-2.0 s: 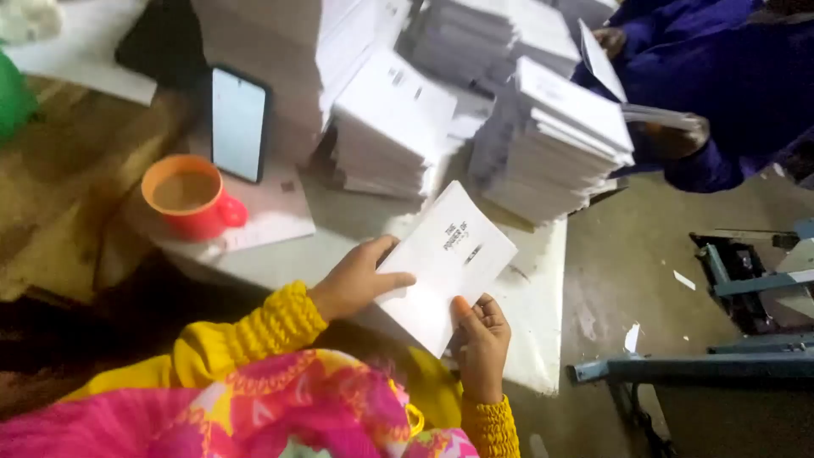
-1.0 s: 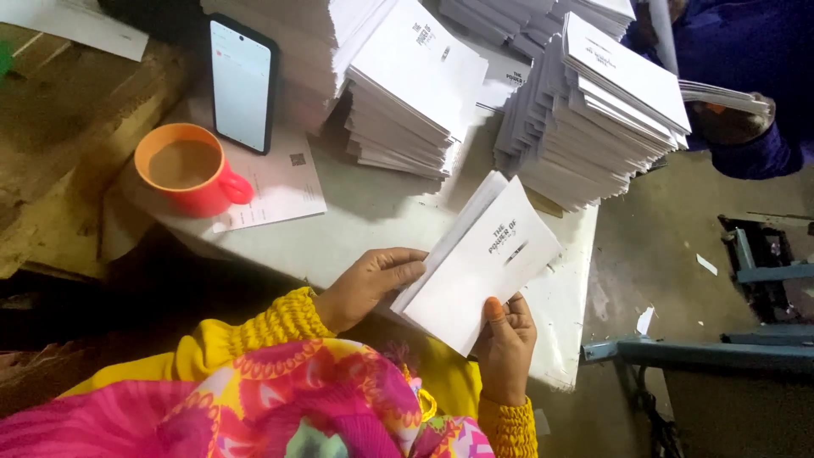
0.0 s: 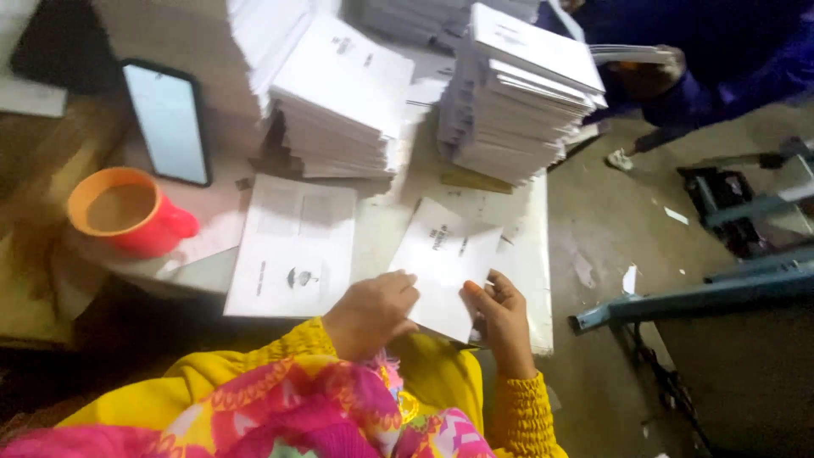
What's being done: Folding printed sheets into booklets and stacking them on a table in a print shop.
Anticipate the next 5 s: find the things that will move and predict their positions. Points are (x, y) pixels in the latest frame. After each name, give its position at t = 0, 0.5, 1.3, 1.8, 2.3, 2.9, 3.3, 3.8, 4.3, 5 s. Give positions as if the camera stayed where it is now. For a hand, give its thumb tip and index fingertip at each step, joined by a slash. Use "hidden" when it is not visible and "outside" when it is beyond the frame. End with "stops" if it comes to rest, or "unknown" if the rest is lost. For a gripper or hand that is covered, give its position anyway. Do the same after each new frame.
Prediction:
folded sheet with title page: (444, 265) (444, 265) (413, 259) (432, 259) (428, 256) (440, 261) (434, 259) (434, 262) (476, 261) (498, 289)
small flat yellow creasing tool: (476, 181) (476, 181) (470, 195) (503, 216) (522, 193) (422, 298) (475, 214) (461, 250) (500, 247) (510, 246)
left hand: (416, 332)/(414, 301) (405, 294)/(407, 287) (389, 292)/(378, 292) (412, 287)/(388, 280) (375, 273)/(380, 239) (390, 285)/(388, 254) (389, 284)/(386, 256) (386, 290)/(382, 258) (446, 316)/(466, 304) (459, 321)/(481, 296)
right hand: (469, 283)/(470, 273) (495, 226)/(498, 216) (477, 207)/(479, 198) (503, 221)/(499, 212) (516, 207)/(527, 188) (429, 308)/(422, 296) (475, 228)/(481, 221) (468, 266)/(474, 261) (515, 254)/(497, 266) (533, 267)/(513, 260)

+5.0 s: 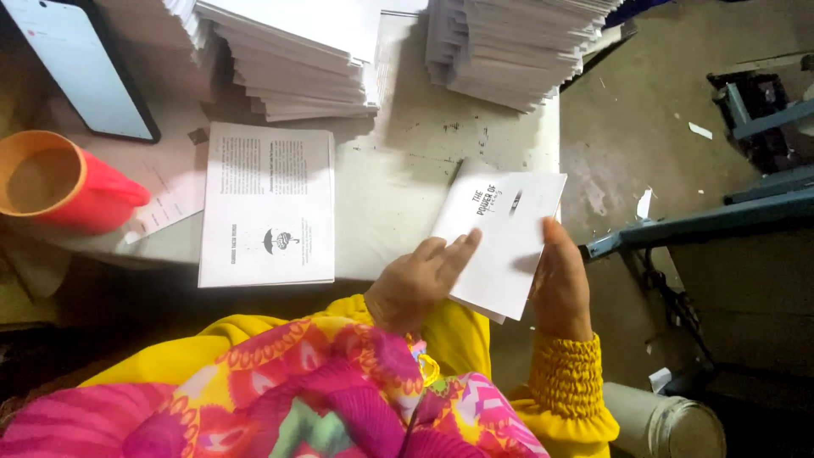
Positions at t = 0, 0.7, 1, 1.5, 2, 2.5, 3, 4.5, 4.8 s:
folded sheet with title page: (499, 239) (460, 203) (465, 197) (479, 193) (479, 191) (468, 194) (476, 202) (443, 207) (439, 190)
small flat yellow creasing tool: (517, 194) (536, 194) (533, 206) (537, 206) (537, 206) (534, 205) (536, 209) (446, 126) (454, 178)
left hand: (457, 274)/(480, 248) (455, 284)/(460, 246) (451, 284)/(459, 242) (454, 281)/(469, 247) (455, 282)/(471, 264) (449, 285)/(474, 264) (441, 288)/(474, 267) (456, 294)/(457, 283) (452, 271)/(453, 272)
right hand: (540, 214)/(516, 206) (480, 222)/(510, 208) (483, 242)/(513, 216) (487, 244)/(511, 215) (490, 241)/(514, 214) (488, 239)/(515, 210) (488, 246)/(515, 215) (455, 132)/(453, 128) (446, 176)/(442, 174)

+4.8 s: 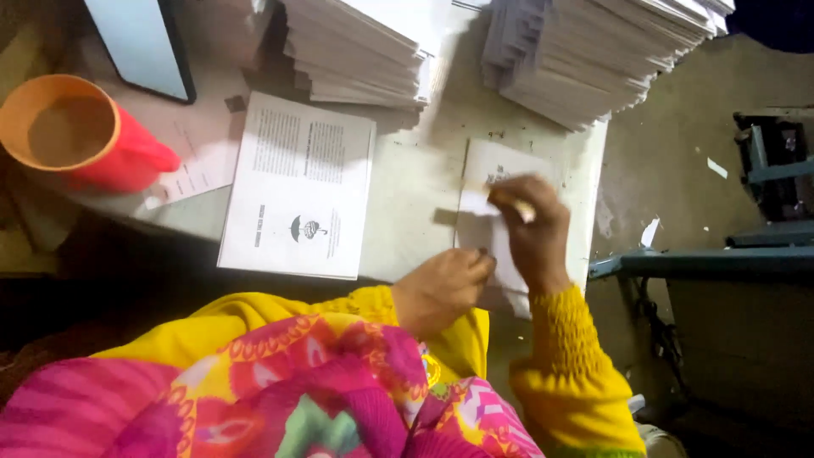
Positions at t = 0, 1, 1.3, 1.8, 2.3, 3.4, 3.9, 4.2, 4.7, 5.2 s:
folded sheet with title page: (499, 219) (519, 230) (519, 226) (508, 205) (459, 223) (459, 223) (517, 232) (567, 268) (411, 239) (418, 252)
folded pages with umbrella picture: (299, 187) (299, 187) (299, 187) (299, 187) (299, 187) (346, 219) (373, 236) (389, 233) (376, 254) (413, 250)
small flat yellow creasing tool: (499, 200) (459, 310) (507, 256) (465, 154) (529, 142) (455, 220) (603, 250) (641, 285) (506, 248) (466, 278)
left hand: (478, 293)/(478, 293) (466, 250)/(469, 207) (468, 275)/(471, 203) (461, 273)/(454, 262) (408, 291)/(408, 291) (291, 298)/(278, 259) (299, 264)/(314, 245) (325, 264)/(337, 249) (362, 269)/(365, 246) (394, 284)/(399, 268)
right hand: (490, 195)/(487, 194) (466, 311)/(460, 308) (520, 265)/(515, 253) (471, 158)/(474, 154) (533, 162)/(538, 158) (432, 256)/(441, 250) (542, 255)/(616, 257) (595, 296)/(614, 296) (452, 267)/(508, 251) (446, 279)/(450, 255)

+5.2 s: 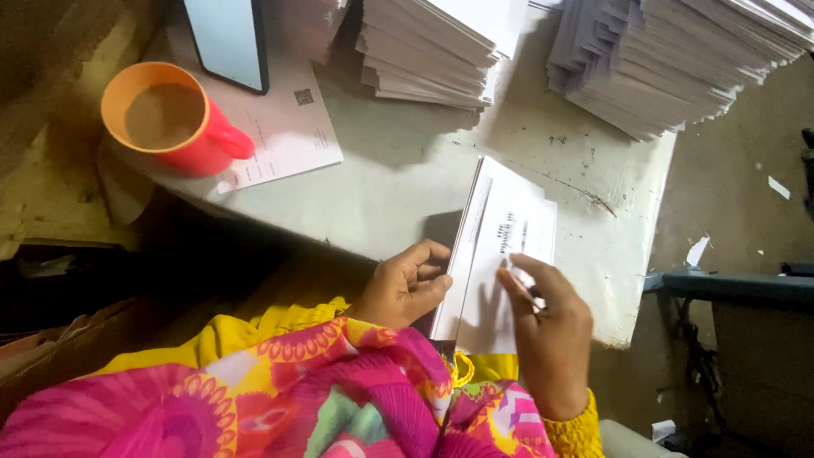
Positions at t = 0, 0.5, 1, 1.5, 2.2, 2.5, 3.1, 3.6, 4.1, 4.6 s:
folded sheet with title page: (509, 258) (544, 263) (572, 271) (575, 268) (569, 259) (569, 258) (565, 256) (571, 263) (551, 274) (535, 281)
folded pages with umbrella picture: (467, 248) (487, 256) (505, 253) (505, 256) (521, 257) (523, 259) (527, 263) (497, 256) (476, 256) (483, 210)
small flat yellow creasing tool: (525, 282) (530, 315) (531, 326) (537, 318) (565, 336) (569, 336) (581, 335) (595, 323) (609, 311) (624, 299)
left hand: (451, 282)/(456, 266) (471, 294)/(475, 273) (471, 289)/(480, 271) (468, 286)/(475, 266) (498, 335)/(495, 262) (500, 341)/(512, 288) (499, 336)/(523, 298) (466, 271)/(469, 250) (468, 266)/(475, 251) (490, 271)/(485, 235)
right hand: (503, 281)/(509, 256) (504, 294)/(502, 263) (483, 309)/(506, 267) (524, 312)/(524, 258) (536, 310)/(523, 283) (537, 312)/(528, 286) (544, 312)/(536, 287) (529, 312)/(520, 282) (502, 324)/(531, 267) (588, 303)/(603, 265)

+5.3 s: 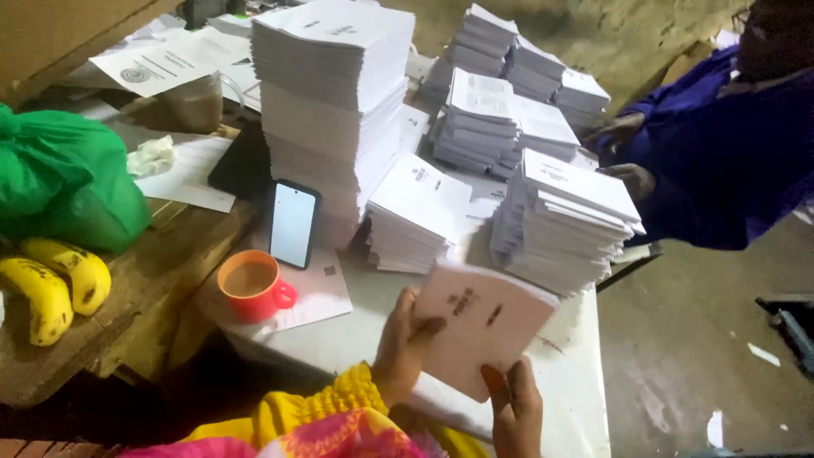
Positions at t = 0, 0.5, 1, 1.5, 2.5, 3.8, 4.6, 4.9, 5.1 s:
folded sheet with title page: (481, 328) (428, 188) (419, 200) stops
small flat yellow creasing tool: (516, 384) (464, 190) (555, 191) (653, 191) (550, 406) (545, 414) (542, 418) stops
white booklet with title page: (579, 188) (579, 188) (579, 188) (571, 184) (463, 364) (465, 372) (465, 374) (468, 377) (473, 369)
left hand: (445, 317)/(433, 309) (383, 308)/(356, 263) (374, 316)/(360, 275) (376, 320)/(375, 291) (433, 369)/(438, 346) (408, 371)/(428, 354) (418, 375)/(431, 354) (424, 379)/(424, 345) (423, 379)/(417, 345)
right hand: (490, 370)/(506, 389) (446, 209)/(449, 210) (552, 172)/(550, 173) (612, 209)/(626, 220) (510, 409)/(513, 397) (490, 420)/(506, 410) (488, 418)/(504, 403) stops

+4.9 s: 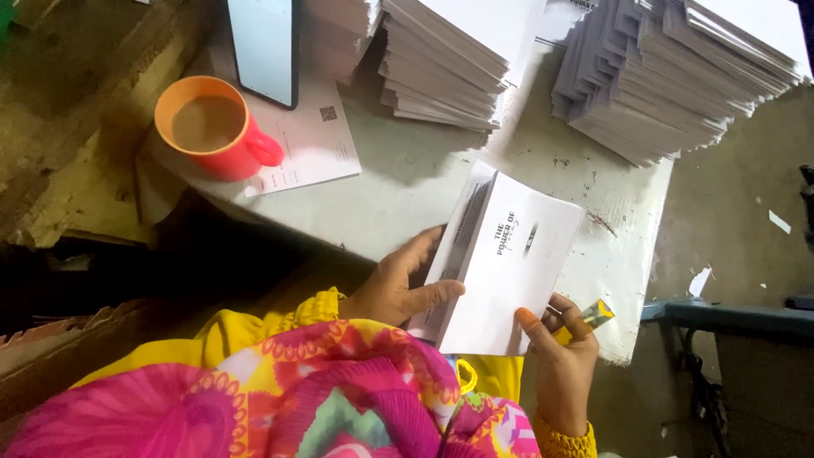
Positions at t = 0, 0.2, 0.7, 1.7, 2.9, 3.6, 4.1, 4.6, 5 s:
small flat yellow creasing tool: (588, 321) (590, 324) (596, 335) (594, 338) (585, 309) (631, 411) (641, 451) (635, 445) (632, 441)
white booklet with title page: (504, 265) (512, 258) (527, 266) (537, 264) (556, 254) (648, 365) (663, 412) stops
left hand: (459, 284)/(456, 231) (456, 281)/(449, 233) (474, 313)/(481, 285) (478, 304)/(486, 278) (485, 241)/(476, 227) (600, 376)/(588, 362) (620, 433)/(606, 415) (617, 429)/(601, 414) (626, 447)/(602, 421)
right hand: (523, 311)/(543, 294) (525, 308)/(546, 294) (527, 310)/(545, 298) (529, 311)/(549, 298) (535, 279)/(584, 255) (604, 388)/(608, 362) (615, 429)/(611, 409) (609, 427)/(605, 406) (597, 422)/(591, 397)

